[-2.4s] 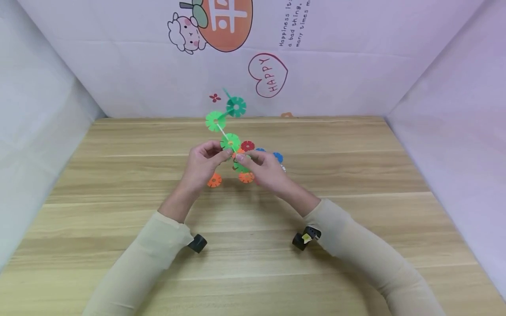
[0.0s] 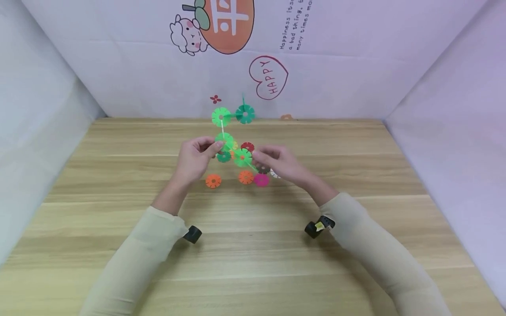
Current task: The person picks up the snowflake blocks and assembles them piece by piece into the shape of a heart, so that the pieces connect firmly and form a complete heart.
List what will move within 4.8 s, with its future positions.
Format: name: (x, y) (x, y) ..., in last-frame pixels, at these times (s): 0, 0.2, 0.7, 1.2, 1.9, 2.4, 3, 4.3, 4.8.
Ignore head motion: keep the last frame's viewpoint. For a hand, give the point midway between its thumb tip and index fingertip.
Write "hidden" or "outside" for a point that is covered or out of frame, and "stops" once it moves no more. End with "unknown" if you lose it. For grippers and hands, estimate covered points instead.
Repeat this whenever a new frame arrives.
chain of green snowflake blocks: (225, 142) (224, 144) (223, 138) (221, 130) (217, 120) (214, 110) (207, 113) (210, 116) (215, 119)
dark green snowflake block: (224, 157) (224, 157) (224, 157) (224, 157) (224, 157) (224, 157) (225, 162) (236, 164) (238, 166)
left hand: (228, 146) (227, 147) (226, 146) (233, 155) (222, 144) (222, 134) (215, 137) (223, 141) (227, 144)
right hand: (257, 159) (254, 168) (246, 168) (244, 165) (267, 180) (252, 171) (231, 164) (242, 170) (246, 174)

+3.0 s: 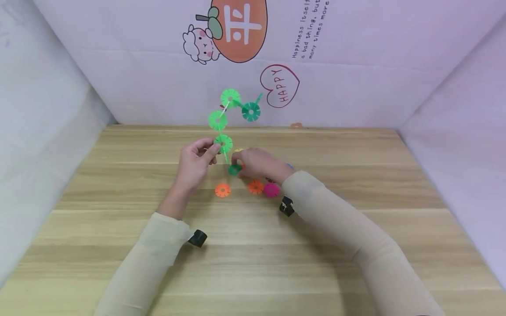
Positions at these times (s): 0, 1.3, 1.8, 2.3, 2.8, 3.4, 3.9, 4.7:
chain of green snowflake blocks: (218, 121) (221, 124) (227, 127) (227, 128) (237, 131) (243, 118) (231, 120) (229, 118)
dark green snowflake block: (235, 170) (248, 174) (250, 176) (247, 176) (251, 178) (255, 167) (248, 166) (245, 163)
left hand: (226, 145) (234, 149) (238, 153) (239, 155) (247, 157) (252, 165) (248, 168) (244, 166)
right hand: (241, 172) (253, 180) (257, 183) (255, 184) (261, 183) (262, 173) (266, 176) (303, 162)

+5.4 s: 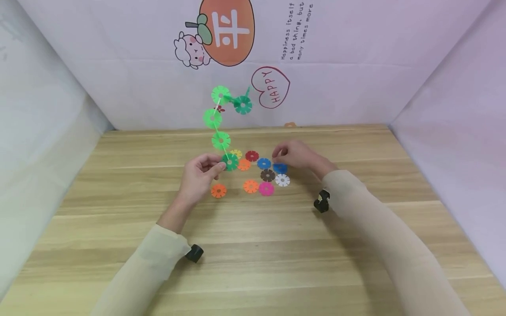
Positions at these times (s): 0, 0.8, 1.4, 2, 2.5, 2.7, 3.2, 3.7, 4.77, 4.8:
chain of green snowflake blocks: (213, 118) (198, 118) (213, 120) (217, 118) (212, 121) (212, 118) (220, 115) (220, 124) (227, 131) (227, 131)
dark green snowflake block: (230, 162) (220, 160) (234, 162) (242, 160) (242, 161) (242, 159) (240, 160) (240, 166) (223, 175) (222, 175)
white snowflake block: (282, 180) (284, 183) (277, 186) (249, 176) (248, 174) (247, 173) (245, 173) (244, 178) (221, 187) (220, 187)
left hand: (230, 164) (220, 162) (235, 163) (242, 161) (242, 163) (241, 162) (241, 162) (240, 167) (221, 170) (220, 168)
right hand: (278, 160) (288, 184) (286, 190) (257, 179) (253, 174) (253, 175) (250, 171) (253, 169) (270, 134) (270, 134)

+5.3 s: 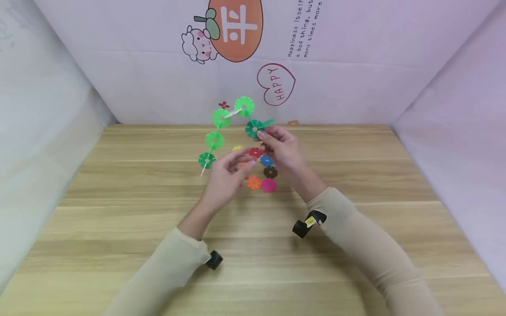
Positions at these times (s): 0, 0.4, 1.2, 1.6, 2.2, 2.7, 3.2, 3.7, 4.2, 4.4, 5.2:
chain of green snowflake blocks: (221, 118) (220, 116) (201, 116) (201, 120) (213, 122) (214, 121) (212, 129) (214, 129) (215, 131) (214, 131) (229, 171)
dark green snowflake block: (206, 160) (203, 159) (183, 155) (180, 157) (192, 156) (192, 155) (192, 167) (194, 167) (196, 168) (196, 168) (237, 215)
white snowflake block: (202, 170) (198, 170) (177, 165) (173, 167) (185, 164) (185, 163) (186, 175) (189, 177) (191, 176) (190, 177) (239, 228)
blue snowflake block: hidden hidden (284, 164) (285, 166) (272, 138) (272, 137) (268, 140) (268, 140) (266, 141) (265, 140) (274, 141)
left hand: (257, 153) (261, 136) (236, 136) (235, 140) (243, 144) (244, 145) (245, 150) (245, 150) (245, 150) (244, 150) (248, 153)
right hand: (265, 133) (264, 135) (290, 163) (291, 166) (283, 136) (282, 134) (279, 138) (279, 138) (277, 138) (275, 138) (281, 132)

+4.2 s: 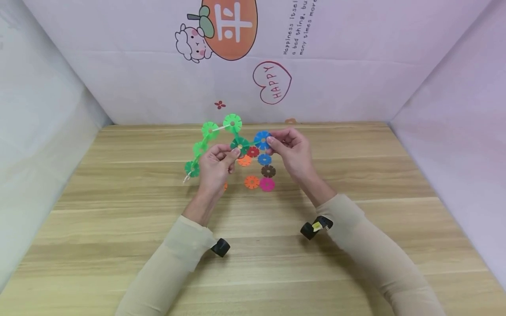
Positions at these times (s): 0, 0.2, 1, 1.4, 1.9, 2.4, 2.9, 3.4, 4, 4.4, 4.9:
chain of green snowflake blocks: (210, 131) (210, 131) (225, 171) (224, 197) (221, 205) (221, 208) (221, 209) (221, 209) (208, 199) (200, 189) (199, 174)
dark green snowflake block: (192, 169) (192, 169) (234, 215) (252, 238) (257, 236) (259, 239) (260, 240) (257, 244) (230, 243) (213, 237) (189, 219)
white snowflake block: (187, 177) (186, 178) (236, 229) (258, 251) (268, 246) (269, 248) (271, 249) (267, 255) (236, 257) (216, 252) (186, 230)
blue snowflake block: (263, 140) (261, 140) (270, 140) (258, 152) (239, 153) (237, 156) (237, 157) (240, 159) (244, 157) (245, 155) (250, 163)
blue snowflake block: (264, 160) (264, 160) (264, 160) (264, 160) (264, 160) (265, 158) (261, 155) (257, 158) (259, 162) (257, 162) (260, 174)
left hand: (241, 150) (240, 150) (244, 154) (251, 147) (242, 152) (238, 156) (238, 155) (243, 157) (248, 155) (249, 153) (259, 158)
right hand: (274, 137) (272, 137) (278, 132) (263, 142) (261, 145) (271, 160) (267, 160) (263, 164) (266, 168) (261, 170) (266, 167)

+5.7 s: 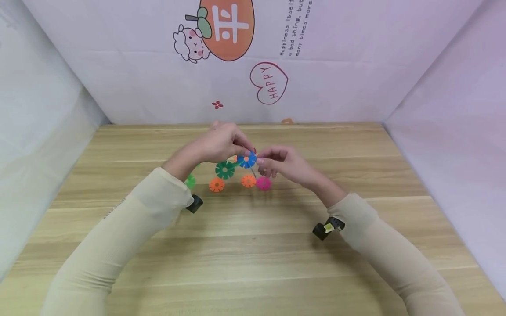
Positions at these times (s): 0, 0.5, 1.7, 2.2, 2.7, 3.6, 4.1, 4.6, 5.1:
chain of green snowflake blocks: (198, 168) (188, 173) (205, 202) (207, 203) (207, 203) (188, 187) (227, 155) (230, 108) (211, 117)
dark green snowflake block: (196, 217) (202, 217) (240, 234) (239, 240) (238, 241) (198, 235) (195, 182) (193, 135) (181, 157)
white snowflake block: (197, 228) (205, 229) (250, 245) (247, 251) (246, 252) (199, 249) (190, 192) (182, 142) (172, 169)
blue snowflake block: (247, 159) (231, 139) (227, 152) (233, 155) (234, 154) (235, 157) (246, 144) (273, 133) (264, 133)
blue snowflake block: (253, 172) (243, 146) (241, 151) (246, 155) (248, 155) (247, 163) (251, 156) (273, 146) (267, 146)
pink snowflake block: (263, 183) (264, 183) (258, 156) (260, 157) (261, 157) (257, 169) (256, 166) (272, 157) (267, 157)
left hand: (257, 155) (237, 135) (230, 148) (237, 150) (239, 149) (245, 152) (257, 133) (256, 183) (251, 182)
right hand: (262, 163) (269, 182) (267, 154) (267, 151) (268, 156) (266, 169) (265, 168) (279, 160) (275, 157)

